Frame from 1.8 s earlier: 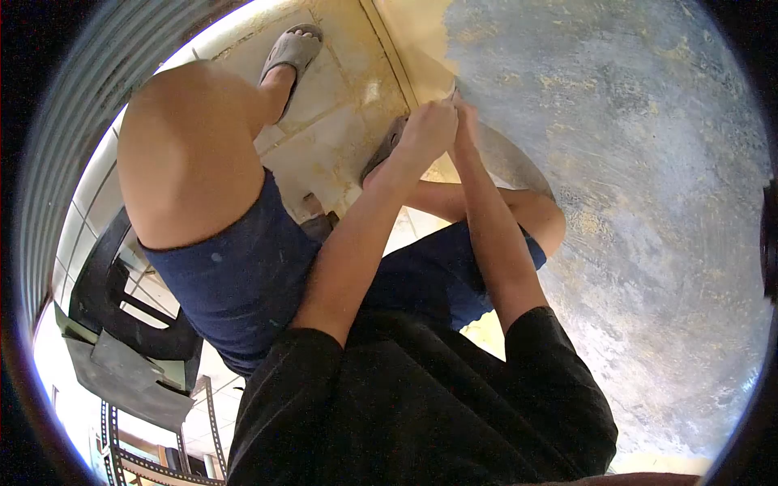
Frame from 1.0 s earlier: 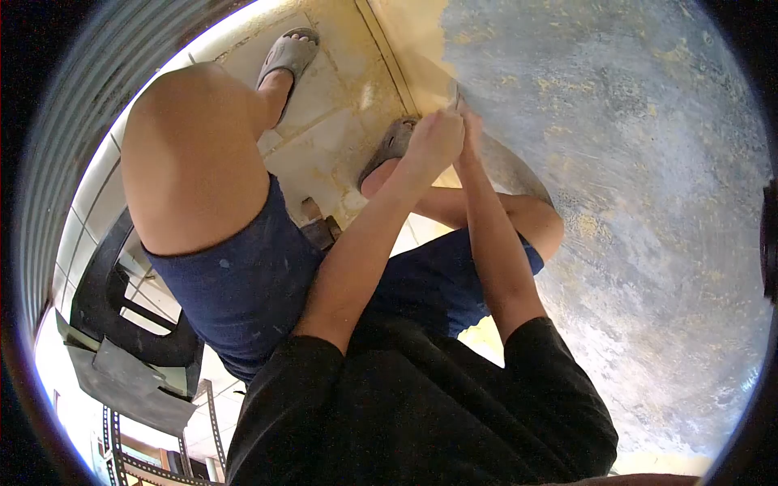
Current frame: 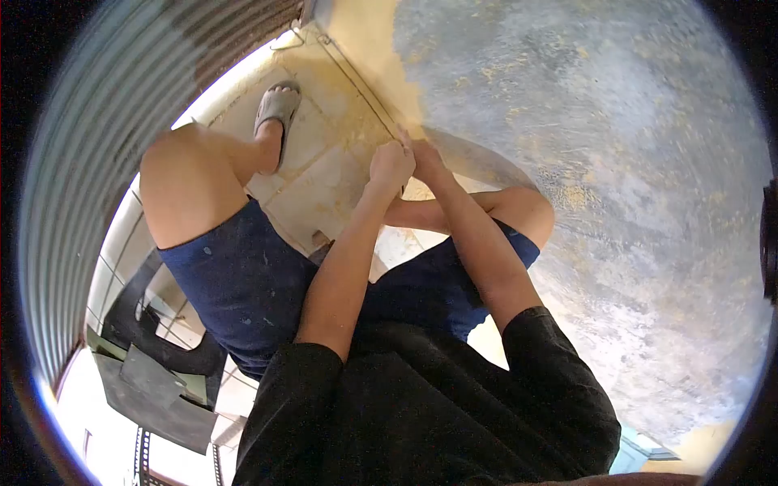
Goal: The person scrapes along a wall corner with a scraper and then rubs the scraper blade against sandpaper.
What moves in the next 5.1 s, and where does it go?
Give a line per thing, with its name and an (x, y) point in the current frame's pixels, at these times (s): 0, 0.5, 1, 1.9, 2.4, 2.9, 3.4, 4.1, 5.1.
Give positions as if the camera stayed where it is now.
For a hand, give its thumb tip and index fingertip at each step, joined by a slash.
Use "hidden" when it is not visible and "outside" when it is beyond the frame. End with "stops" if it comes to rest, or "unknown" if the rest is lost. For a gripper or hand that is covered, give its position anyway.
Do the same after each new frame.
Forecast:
metal scraper with pale handle: (405, 140) (391, 162) (380, 169) (378, 173) (376, 171) (382, 170) (378, 175) (388, 181) (379, 167)
left hand: (406, 147)/(401, 155) (356, 137)/(353, 112) (150, 225)/(165, 218) (134, 271)/(150, 215) (168, 248)/(182, 205) (179, 307)/(217, 240) (204, 480)/(226, 452) outside outside
right hand: (398, 153)/(402, 132) (394, 175)/(391, 170) (397, 185)/(390, 177) (394, 174)/(394, 165) (381, 178)/(376, 173) (389, 183)/(383, 179) (386, 195)/(382, 190) (387, 186)/(380, 179) (376, 176)/(376, 168)

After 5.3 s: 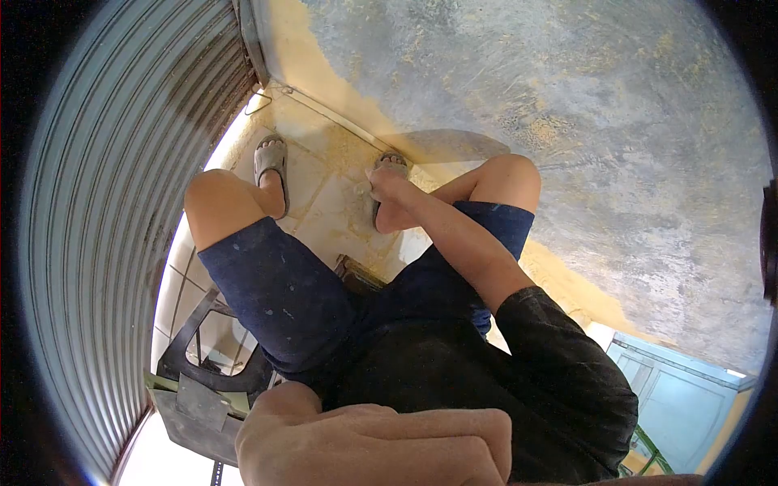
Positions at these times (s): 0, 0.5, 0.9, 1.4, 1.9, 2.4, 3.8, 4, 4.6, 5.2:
metal scraper with pale handle: (370, 177) (371, 182) (379, 146) (376, 138) (368, 132) (359, 132) (368, 132) stops
left hand: outside outside/(430, 485) (348, 175)/(334, 171) (347, 154)/(352, 161) (347, 138)/(362, 147) (352, 136)/(356, 143) (361, 134)/(364, 141) (362, 134)/(367, 141) (361, 132)/(365, 137) (359, 129)/(363, 138)
right hand: (374, 191)/(374, 182) (375, 184)/(377, 174) (386, 148)/(388, 139) (375, 137)/(373, 107) (374, 135)/(375, 123) (367, 136)/(373, 134) (371, 138)/(377, 137) stops

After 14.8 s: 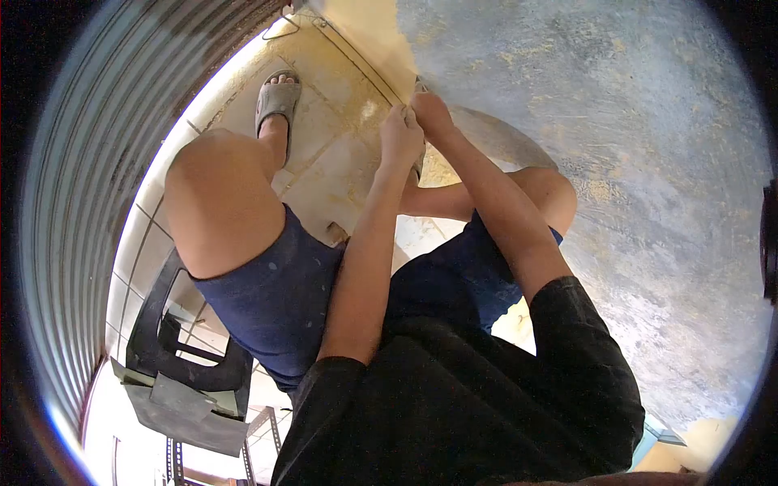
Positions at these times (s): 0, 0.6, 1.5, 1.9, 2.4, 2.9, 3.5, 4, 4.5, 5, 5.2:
metal scraper with pale handle: (412, 100) (425, 102) (456, 109) (461, 176) (465, 138) (477, 124) (501, 126) (499, 126) (481, 126) (459, 115) (461, 116)
large dark grey sandpaper sheet: (182, 419) (182, 419) (182, 419) (184, 422) (172, 397) hidden (126, 368) (251, 365) (259, 296) (284, 353) (284, 353)
left hand: (413, 111)/(412, 114) (422, 143)/(410, 143) (164, 425)/(154, 426) (164, 421)/(160, 428) (160, 426)/(165, 444) unknown
right hand: (406, 109)/(418, 110) (399, 129)/(392, 133) (432, 122)/(429, 116) (434, 193)/(432, 179) (437, 148)/(438, 141) (455, 137)/(454, 125) (482, 136)/(485, 132) (484, 140)/(487, 132) (465, 143)/(468, 124) (448, 138)/(455, 121) (454, 132)/(464, 117)

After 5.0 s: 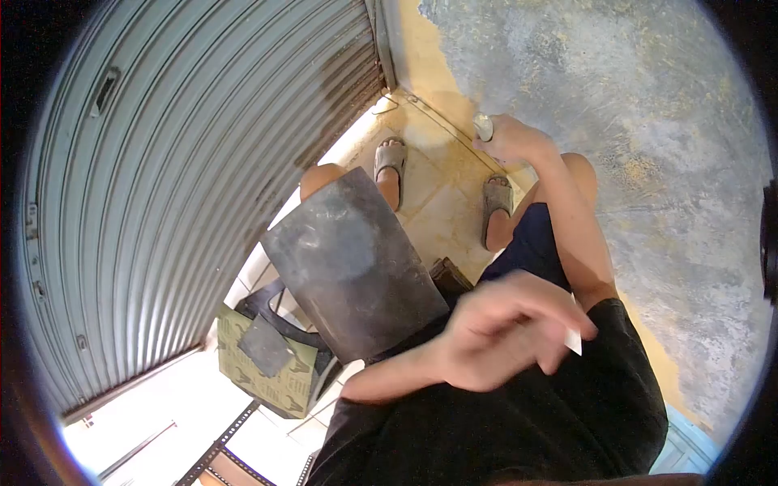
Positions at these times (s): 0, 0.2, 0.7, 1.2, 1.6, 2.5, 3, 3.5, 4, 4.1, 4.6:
metal scraper with pale handle: (484, 131) (484, 131) (490, 133) (483, 133) (485, 131) (386, 216) (436, 186) (463, 158) (457, 150) (459, 139) (472, 130)
large dark grey sandpaper sheet: (353, 267) (353, 267) (353, 267) (353, 267) (353, 267) (344, 273) (380, 177) (431, 151) (425, 126) (427, 136) (438, 155)
left hand: (552, 327)/(563, 338) (643, 371)/(646, 400) (734, 351)/(675, 429) (636, 439)/(652, 428) (634, 348)/(628, 376) (296, 268)/(308, 261) (352, 165)/(347, 154) (422, 131)/(416, 131) (411, 134)/(406, 110) (406, 138)/(403, 113) (405, 124)/(430, 125)
right hand: (478, 146)/(486, 137) (480, 141)/(490, 133) (486, 149)/(492, 133) (481, 151)/(492, 139) (476, 150)/(484, 144) (367, 242)/(354, 219) (427, 202)/(407, 144) (462, 166)/(457, 140) (451, 151)/(447, 117) (452, 137)/(453, 108) (451, 115)/(478, 129)

